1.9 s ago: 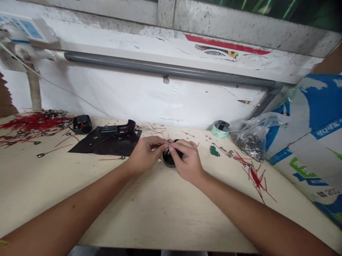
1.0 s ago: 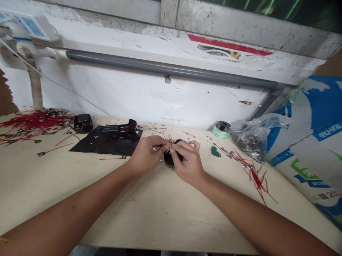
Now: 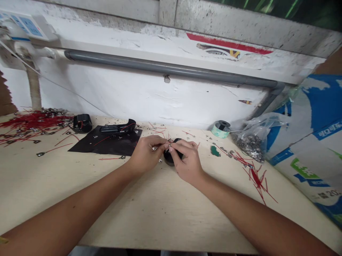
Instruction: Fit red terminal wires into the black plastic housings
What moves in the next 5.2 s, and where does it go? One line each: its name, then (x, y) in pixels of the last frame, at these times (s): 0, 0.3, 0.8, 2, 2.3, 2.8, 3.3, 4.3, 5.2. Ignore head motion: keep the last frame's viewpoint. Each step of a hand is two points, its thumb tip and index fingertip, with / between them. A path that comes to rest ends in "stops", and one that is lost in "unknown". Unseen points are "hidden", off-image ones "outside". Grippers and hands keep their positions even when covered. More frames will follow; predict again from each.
right hand: (172, 147)/(166, 151) (172, 147)/(166, 150) (173, 148)/(166, 151) (175, 140)/(174, 140) (173, 143)/(171, 138) (177, 141)/(179, 136) (173, 142)/(175, 135) (173, 143)/(173, 136) (170, 144)/(167, 143)

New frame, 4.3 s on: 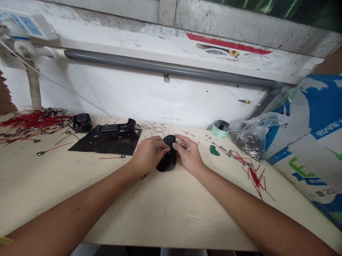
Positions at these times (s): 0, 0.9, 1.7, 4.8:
left hand: (169, 148)/(171, 151) (170, 145)/(169, 145) (172, 147)/(170, 142) (133, 130)/(133, 121)
right hand: (173, 142)/(173, 136) (170, 143)/(166, 142) (169, 148)/(167, 148) unknown

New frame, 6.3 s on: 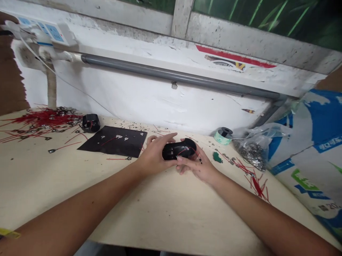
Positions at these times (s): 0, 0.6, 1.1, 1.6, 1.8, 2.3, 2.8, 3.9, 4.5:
black plastic housing: (179, 149) (188, 148) (180, 154) (171, 168) (173, 169) (176, 172) (172, 176) (170, 176) (170, 178)
left hand: (180, 161)/(177, 136) (174, 150)/(175, 134) (176, 149)/(175, 135) (171, 158)/(178, 147) (175, 161)/(181, 146) (178, 162)/(182, 158) (181, 157)/(182, 158) stops
right hand: (180, 158)/(183, 141) (184, 159)/(197, 147) (175, 171)/(182, 150) (186, 166)/(179, 152) (184, 158)/(179, 150) (181, 159)/(180, 156) (180, 161)/(181, 161) (180, 161)/(180, 163) (182, 161)/(183, 166)

